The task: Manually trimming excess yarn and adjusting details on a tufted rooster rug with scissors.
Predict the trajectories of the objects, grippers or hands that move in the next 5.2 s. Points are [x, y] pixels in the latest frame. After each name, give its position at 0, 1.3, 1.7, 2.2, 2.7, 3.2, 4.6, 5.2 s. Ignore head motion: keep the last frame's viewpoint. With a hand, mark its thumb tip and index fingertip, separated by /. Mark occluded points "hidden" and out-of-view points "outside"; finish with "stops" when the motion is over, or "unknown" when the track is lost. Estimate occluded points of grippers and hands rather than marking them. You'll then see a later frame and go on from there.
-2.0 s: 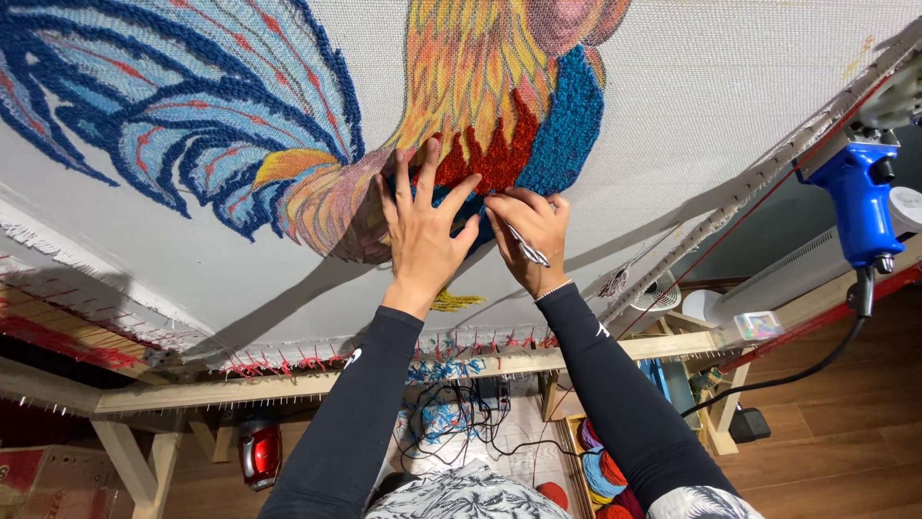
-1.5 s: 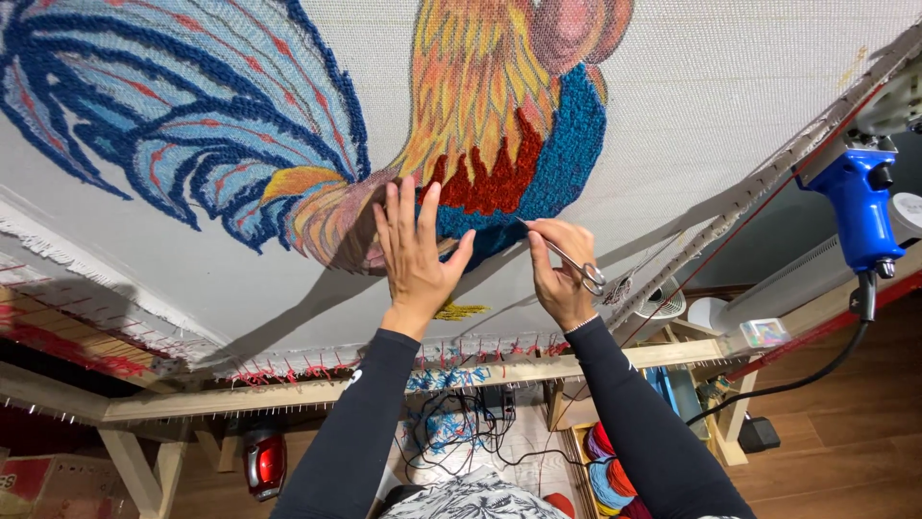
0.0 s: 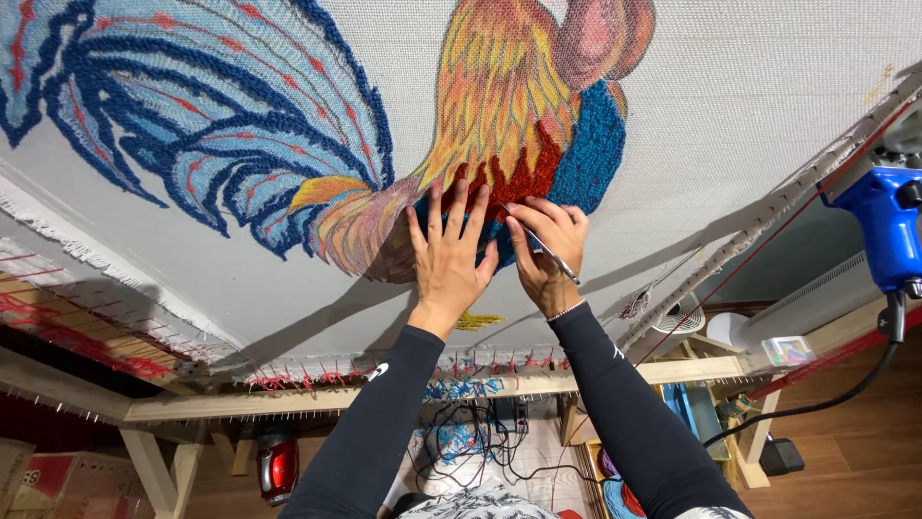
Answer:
small metal scissors: [543, 247] [539, 244] [540, 243] [540, 242] [544, 242] [562, 252] [551, 241] [555, 239]
right hand: [509, 220]/[511, 209] [507, 215]/[510, 207] [507, 214]/[509, 205] [507, 212]/[509, 204] [510, 210]/[511, 202] [531, 223]/[531, 215] [522, 210]/[524, 204] [523, 209]/[526, 202]

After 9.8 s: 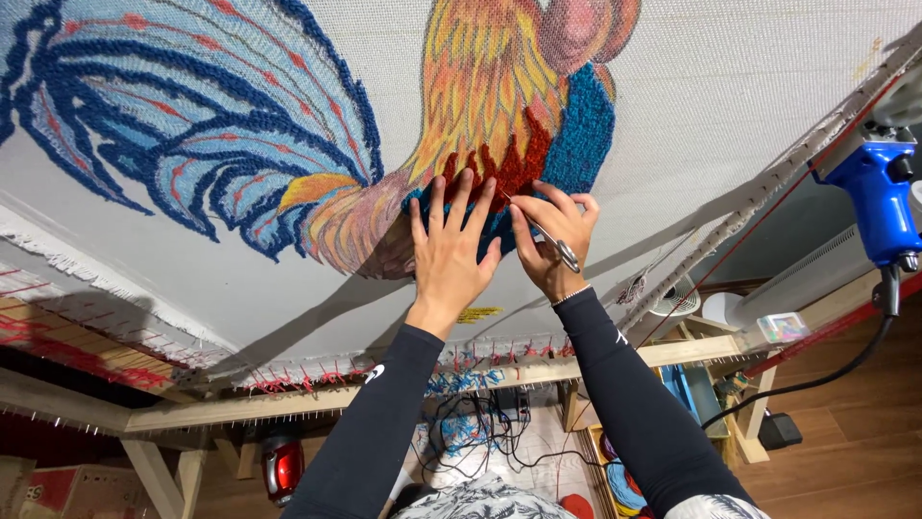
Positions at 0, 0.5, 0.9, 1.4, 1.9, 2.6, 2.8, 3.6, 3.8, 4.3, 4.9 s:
small metal scissors: [547, 238] [547, 236] [546, 232] [571, 243] [578, 247] [512, 255] [489, 245] [484, 237] [494, 243] stops
left hand: [496, 242]/[491, 181] [495, 243]/[489, 181] [495, 240]/[488, 179] [502, 266]/[502, 212] [502, 280]/[505, 225] [454, 261]/[433, 209] [454, 261]/[435, 199] [454, 249]/[435, 190] stops
right hand: [514, 206]/[514, 203] [515, 208]/[514, 204] [512, 202]/[512, 199] [538, 217]/[538, 213] [546, 223]/[547, 216] [481, 231]/[480, 222] [459, 223]/[458, 213] [451, 207]/[453, 195] [460, 214]/[461, 204] stops

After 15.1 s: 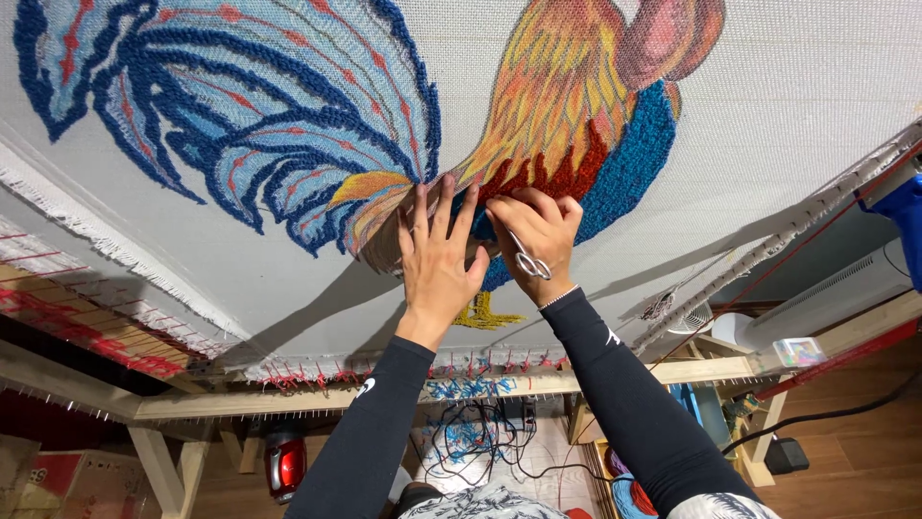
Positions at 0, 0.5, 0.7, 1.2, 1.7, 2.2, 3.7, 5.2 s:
left hand: [480, 247]/[473, 186] [480, 247]/[471, 186] [479, 247]/[470, 186] [479, 249]/[470, 187] [478, 247]/[469, 189] [470, 245]/[463, 195] [453, 224]/[472, 178] [457, 224]/[474, 175]
right hand: [489, 211]/[493, 200] [494, 214]/[498, 207] [492, 212]/[496, 205] [491, 213]/[495, 206] [488, 209]/[491, 201] [484, 226]/[489, 216] [489, 230]/[493, 221] [486, 224]/[487, 214]

